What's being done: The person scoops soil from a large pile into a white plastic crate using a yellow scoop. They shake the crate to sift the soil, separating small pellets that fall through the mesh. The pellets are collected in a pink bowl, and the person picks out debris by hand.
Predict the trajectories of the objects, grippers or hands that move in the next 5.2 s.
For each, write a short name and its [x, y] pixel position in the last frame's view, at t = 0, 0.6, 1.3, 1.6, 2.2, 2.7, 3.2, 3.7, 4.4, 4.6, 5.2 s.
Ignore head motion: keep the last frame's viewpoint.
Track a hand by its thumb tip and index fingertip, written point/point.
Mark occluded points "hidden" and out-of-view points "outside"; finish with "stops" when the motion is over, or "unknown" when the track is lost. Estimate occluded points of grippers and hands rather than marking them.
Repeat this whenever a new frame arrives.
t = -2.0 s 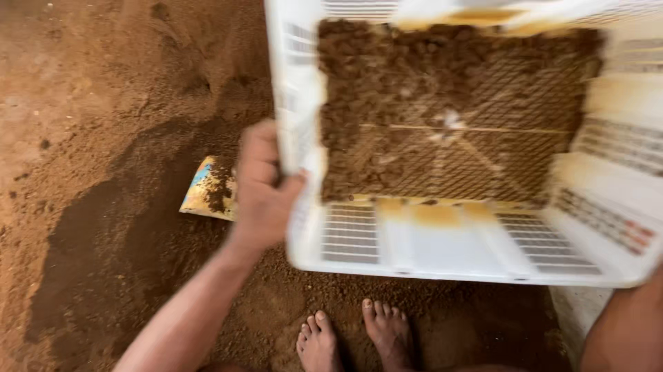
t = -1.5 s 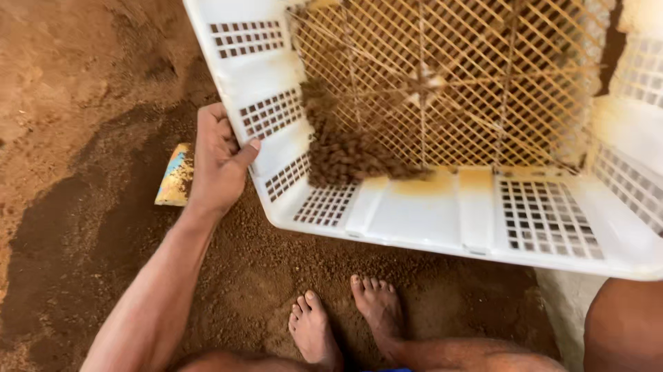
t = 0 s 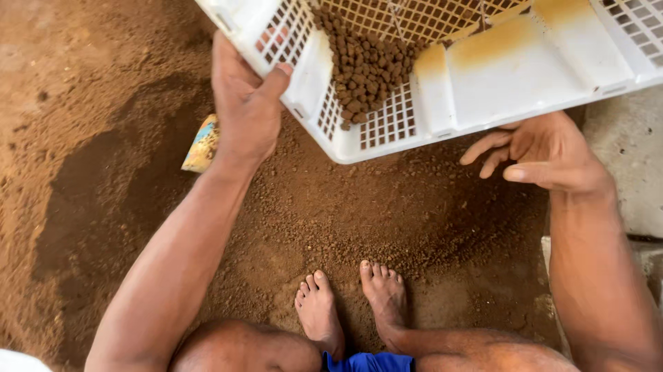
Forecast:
white plastic crate: [435, 57] [368, 36] [397, 18] [392, 25] outside outside outside outside outside outside outside
yellow plastic scoop: [202, 145] [202, 145] [194, 141] [178, 150] [322, 114] [401, 66] [417, 55] [412, 46] [416, 31] [421, 31] [394, 53]
left hand: [283, 65]/[259, 15] [168, 115]/[167, 120] [211, 151]/[180, 156] [203, 181]/[161, 167] [295, 157]/[305, 137] [379, 92]/[388, 73] [400, 77]/[407, 60] [391, 69]/[402, 58] [394, 60]/[403, 50] [394, 61]/[406, 52] [363, 89]/[376, 79]
right hand: [524, 153]/[499, 82] [447, 63]/[419, 62] [490, 63]/[463, 74] [485, 64]/[459, 75] [538, 21]/outside [632, 35]/outside [657, 33]/outside [644, 16]/outside outside outside outside

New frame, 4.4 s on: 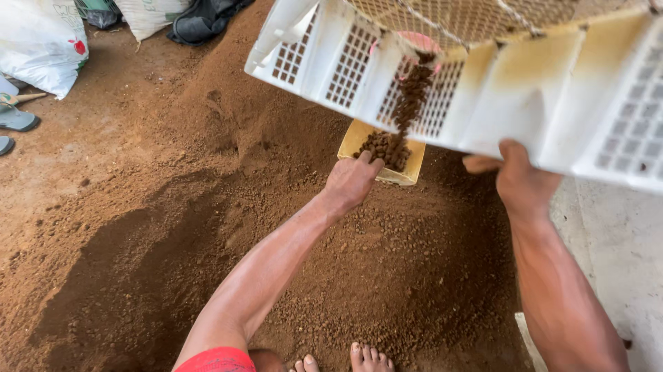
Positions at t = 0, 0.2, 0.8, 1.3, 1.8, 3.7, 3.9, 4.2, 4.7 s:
white plastic crate: [471, 72] [474, 71] [474, 73] [405, 75] [223, 131] [170, 202] stops
yellow plastic scoop: [383, 153] [387, 153] [370, 165] [305, 210] [226, 285] hidden [80, 335] [238, 325] outside
left hand: [370, 169]/[376, 164] [370, 170]/[378, 165] [349, 187]/[358, 181] [283, 248]/[296, 232] [206, 345]/[211, 322] outside outside [154, 338]/[159, 323] [311, 292]/[305, 283]
right hand: [506, 142]/[572, 106] [507, 136]/[564, 104] [502, 127]/[517, 105] [413, 95]/[406, 95] [231, 122]/[233, 130] unknown

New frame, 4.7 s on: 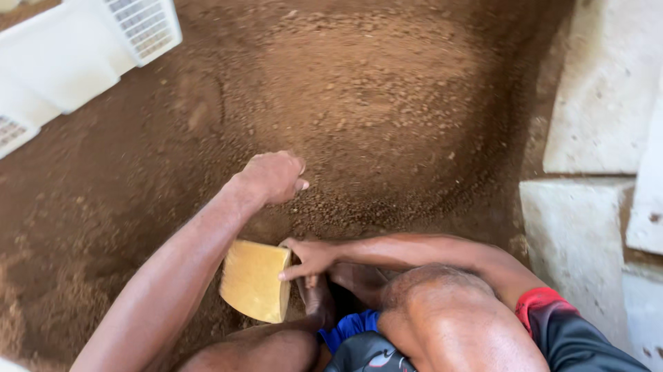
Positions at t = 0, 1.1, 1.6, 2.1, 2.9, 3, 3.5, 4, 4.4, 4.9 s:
pink bowl: hidden hidden [418, 140] [411, 228] [418, 228] [419, 225] [417, 223] [415, 223] [414, 221] [407, 221]
left hand: [305, 186]/[296, 173] [323, 152]/[326, 147] [326, 188]/[357, 156] [345, 233]/[356, 227] [358, 238]/[367, 231] [360, 236]/[369, 230] [359, 234]/[368, 228] [357, 235]/[365, 228] stops

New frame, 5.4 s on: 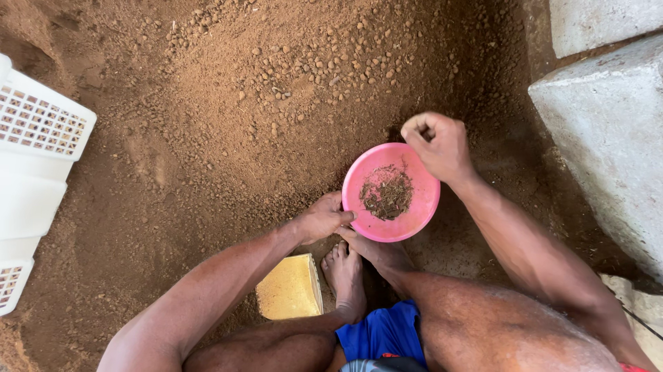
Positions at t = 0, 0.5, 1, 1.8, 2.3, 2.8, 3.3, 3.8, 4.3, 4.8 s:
pink bowl: [391, 192] [390, 190] [395, 188] [397, 180] [395, 182] [384, 185] [375, 190] stops
left hand: [356, 215]/[367, 203] [356, 213]/[367, 201] [361, 212]/[371, 199] [360, 208]/[369, 194] [360, 210]/[369, 198] [351, 213]/[361, 201] [343, 219]/[353, 206] stops
right hand: [407, 132]/[404, 132] [400, 129]/[401, 121] [416, 132]/[413, 131] [422, 97]/[418, 96] [412, 77]/[413, 77] [396, 146]/[388, 145] [372, 102]/[376, 102] [382, 114]/[379, 115] [386, 108]/[385, 104] [389, 108]/[388, 109]

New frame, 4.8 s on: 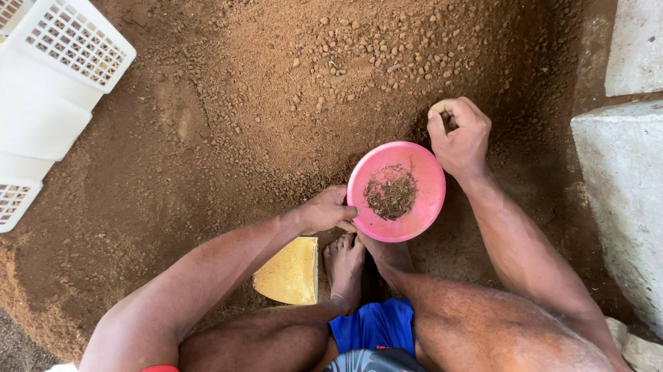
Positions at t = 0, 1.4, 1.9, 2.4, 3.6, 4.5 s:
left hand: [359, 212]/[370, 202] [352, 213]/[363, 202] [349, 213]/[359, 204] [350, 213]/[363, 200] [350, 214]/[359, 204] [348, 216]/[357, 205]
right hand: [434, 110]/[433, 111] [406, 146]/[403, 144] [403, 139]/[401, 143] [398, 127]/[401, 126] [387, 130]/[389, 130] [393, 118]/[395, 115]

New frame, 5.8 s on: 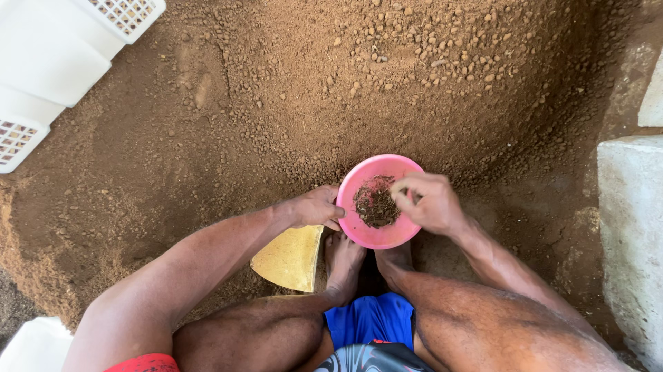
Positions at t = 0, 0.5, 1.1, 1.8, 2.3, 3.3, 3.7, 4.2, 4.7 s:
pink bowl: [382, 202] [375, 211] [374, 207] [363, 215] [348, 225] [343, 220] [344, 213] [342, 216] [336, 213]
left hand: [346, 213]/[355, 207] [337, 219]/[346, 210] [337, 217]/[346, 208] [326, 227]/[337, 218] [314, 240]/[326, 228] [307, 234]/[316, 224] [310, 228]/[322, 216] [307, 230]/[315, 219] [305, 229]/[314, 219]
right hand: [397, 191]/[392, 187] [402, 146]/[408, 146] [400, 156]/[399, 159] [384, 161]/[385, 160] [356, 165]/[356, 161] [361, 160]/[360, 160] [355, 163]/[353, 158] [353, 154]/[351, 149] [345, 195]/[337, 192]

